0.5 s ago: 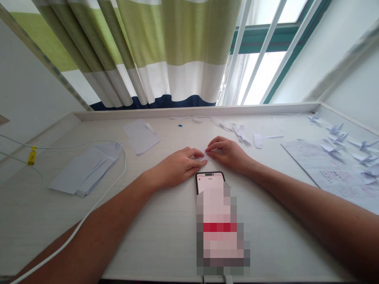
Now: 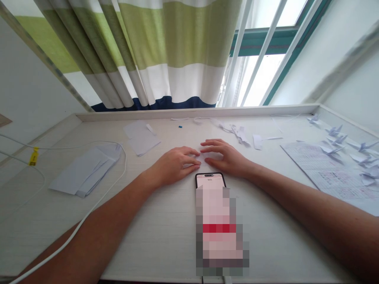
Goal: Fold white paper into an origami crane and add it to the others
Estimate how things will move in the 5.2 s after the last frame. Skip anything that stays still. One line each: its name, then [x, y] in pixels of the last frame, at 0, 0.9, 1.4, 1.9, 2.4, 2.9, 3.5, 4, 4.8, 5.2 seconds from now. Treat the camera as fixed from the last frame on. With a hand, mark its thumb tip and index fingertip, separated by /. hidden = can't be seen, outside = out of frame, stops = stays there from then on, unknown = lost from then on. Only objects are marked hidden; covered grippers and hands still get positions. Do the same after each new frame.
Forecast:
left hand: [199, 165]/[202, 166] [198, 160]/[199, 153] [199, 161]/[200, 159] [199, 161]/[198, 164] [202, 162]/[198, 165] [197, 159]/[196, 162] [198, 160]/[199, 162] [200, 162]/[199, 162] [199, 148]/[197, 150] [207, 153]/[206, 159]
right hand: [205, 159]/[199, 154] [204, 154]/[200, 152] [206, 154]/[202, 157] [203, 164]/[203, 163] [207, 155]/[206, 155] [207, 157]/[204, 161] [206, 156]/[203, 159] [206, 157]/[204, 160] [208, 149]/[205, 152] [208, 151]/[204, 144]

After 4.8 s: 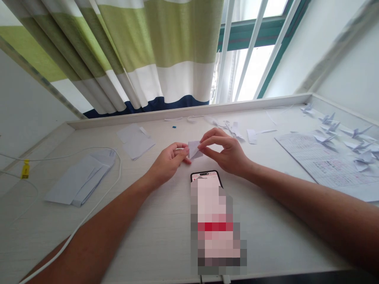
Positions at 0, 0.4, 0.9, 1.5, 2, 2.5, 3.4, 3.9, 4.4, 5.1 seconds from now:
left hand: [192, 147]/[191, 150] [199, 152]/[199, 158] [202, 160]/[202, 156] [200, 155]/[201, 154] [202, 154]/[200, 158] [199, 151]/[199, 158] [203, 152]/[196, 161] [203, 155]/[193, 162] [200, 155]/[195, 159] [201, 156]/[201, 156]
right hand: [200, 148]/[198, 151] [201, 150]/[196, 143] [198, 151]/[199, 153] [198, 151]/[199, 143] [198, 149]/[199, 149] [198, 148]/[200, 148] [201, 145]/[196, 144] stops

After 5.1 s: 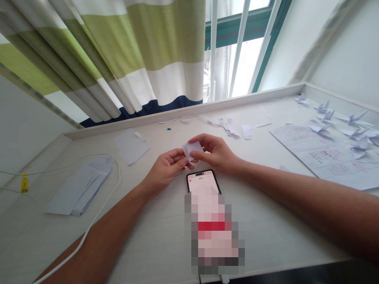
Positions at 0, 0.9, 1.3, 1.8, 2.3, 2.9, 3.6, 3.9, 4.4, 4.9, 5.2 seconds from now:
left hand: [193, 157]/[194, 156] [195, 154]/[193, 154] [194, 153]/[193, 154] [196, 157]/[193, 156] [196, 156]/[193, 159] [196, 153]/[193, 155] [197, 154]/[192, 155] [193, 152]/[188, 153] [188, 148]/[186, 151] stops
right hand: [190, 154]/[188, 144] [189, 152]/[190, 143] [191, 147]/[191, 146] [192, 146]/[194, 149] [192, 147]/[194, 149] [187, 153]/[189, 152] [191, 144]/[192, 148] [187, 149]/[189, 151] [187, 155]/[193, 160] [188, 149]/[189, 159] [188, 147]/[192, 158]

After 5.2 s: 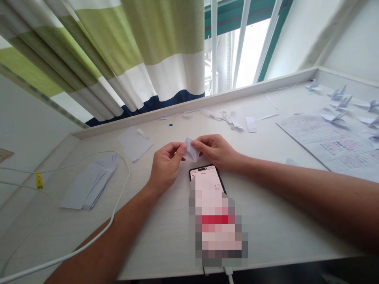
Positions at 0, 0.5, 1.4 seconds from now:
right hand: [190, 142]/[194, 153] [185, 151]/[191, 147] [186, 150]/[191, 138]

